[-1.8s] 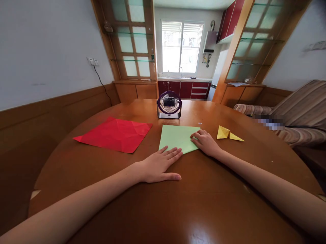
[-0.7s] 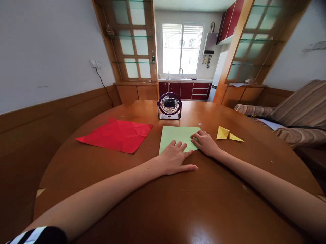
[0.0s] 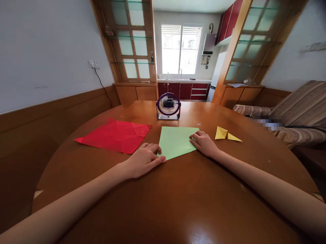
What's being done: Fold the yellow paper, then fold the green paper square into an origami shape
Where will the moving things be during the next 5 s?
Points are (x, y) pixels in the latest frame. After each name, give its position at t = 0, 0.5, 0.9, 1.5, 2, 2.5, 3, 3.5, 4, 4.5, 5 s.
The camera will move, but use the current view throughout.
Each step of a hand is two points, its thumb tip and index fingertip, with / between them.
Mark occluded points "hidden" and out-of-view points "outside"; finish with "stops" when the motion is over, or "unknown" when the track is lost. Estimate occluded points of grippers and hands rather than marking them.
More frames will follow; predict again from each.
green paper square: (176, 141) (176, 141) (176, 141) (176, 141) (177, 139) (177, 139) (176, 142) (179, 146) (177, 150) (177, 156) (176, 156)
left hand: (166, 158)/(164, 166) (155, 157)/(161, 164) (149, 153)/(157, 166) (168, 170)/(174, 159) (187, 169)/(188, 154) (189, 161)/(190, 154) (168, 145)/(172, 141) (171, 154)/(170, 144) (174, 157)/(164, 154) (168, 148)/(166, 145) (170, 151)/(159, 153)
right hand: (191, 140)/(190, 139) (191, 140)/(190, 139) (191, 140)/(190, 139) (191, 140)/(190, 139) (191, 140)/(190, 139) (192, 140)/(190, 138) (194, 136)/(190, 133) (193, 147)/(191, 150) (189, 156)/(186, 148) (191, 152)/(185, 146) (186, 151)/(182, 144)

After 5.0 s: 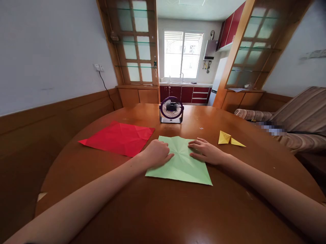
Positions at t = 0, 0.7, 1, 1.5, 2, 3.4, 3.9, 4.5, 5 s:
green paper square: (180, 160) (188, 166) (187, 167) (187, 169) (185, 165) (183, 169) stops
left hand: (174, 154)/(163, 156) (178, 160)/(175, 152) (177, 156)/(169, 158) (180, 163)/(184, 152) (179, 158)/(179, 148) (176, 156)/(181, 145) stops
right hand: (190, 155)/(186, 148) (192, 144)/(192, 139) (193, 147)/(196, 145) (193, 149)/(198, 147) (193, 144)/(193, 144) (193, 156)/(186, 145) (198, 154)/(188, 154) (198, 163)/(186, 161) (203, 160)/(185, 149)

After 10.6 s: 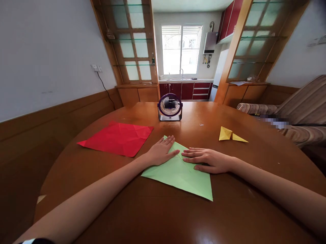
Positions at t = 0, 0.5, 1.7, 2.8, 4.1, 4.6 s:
left hand: (179, 151)/(176, 139) (173, 146)/(169, 134) (178, 154)/(182, 142) (183, 157)/(189, 149) (170, 141)/(173, 136) (187, 156)/(190, 151)
right hand: (196, 170)/(182, 161) (196, 170)/(182, 161) (196, 170)/(182, 161) (197, 160)/(191, 163) (197, 161)/(193, 164) (197, 161)/(194, 165)

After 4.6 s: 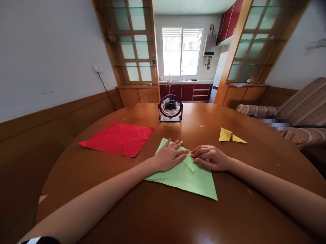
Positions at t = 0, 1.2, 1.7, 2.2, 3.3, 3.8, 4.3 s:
green paper square: (183, 170) (180, 169) (182, 168) (194, 169) (184, 156) (180, 146) (179, 145)
left hand: (187, 156)/(190, 151) (163, 140)/(164, 138) (167, 146)/(171, 138) (171, 146)/(171, 148) (171, 150)/(174, 143) (166, 146)/(167, 140) (169, 163)/(173, 153)
right hand: (197, 162)/(194, 165) (198, 163)/(194, 164) (197, 157)/(189, 152) (200, 139)/(198, 141) (192, 152)/(185, 144) (193, 161)/(184, 154) (194, 161)/(185, 154)

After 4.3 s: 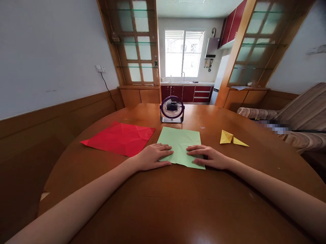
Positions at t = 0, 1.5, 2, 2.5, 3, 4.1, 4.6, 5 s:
left hand: (170, 164)/(175, 153) (176, 158)/(170, 163) (173, 158)/(168, 160) (172, 158)/(171, 155) (171, 160)/(182, 157) stops
right hand: (195, 162)/(187, 155) (202, 147)/(201, 151) (195, 143)/(197, 146) (194, 144)/(193, 140) (193, 145)/(191, 145) (193, 144)/(191, 146) (190, 148)/(191, 147) (191, 148)/(191, 147)

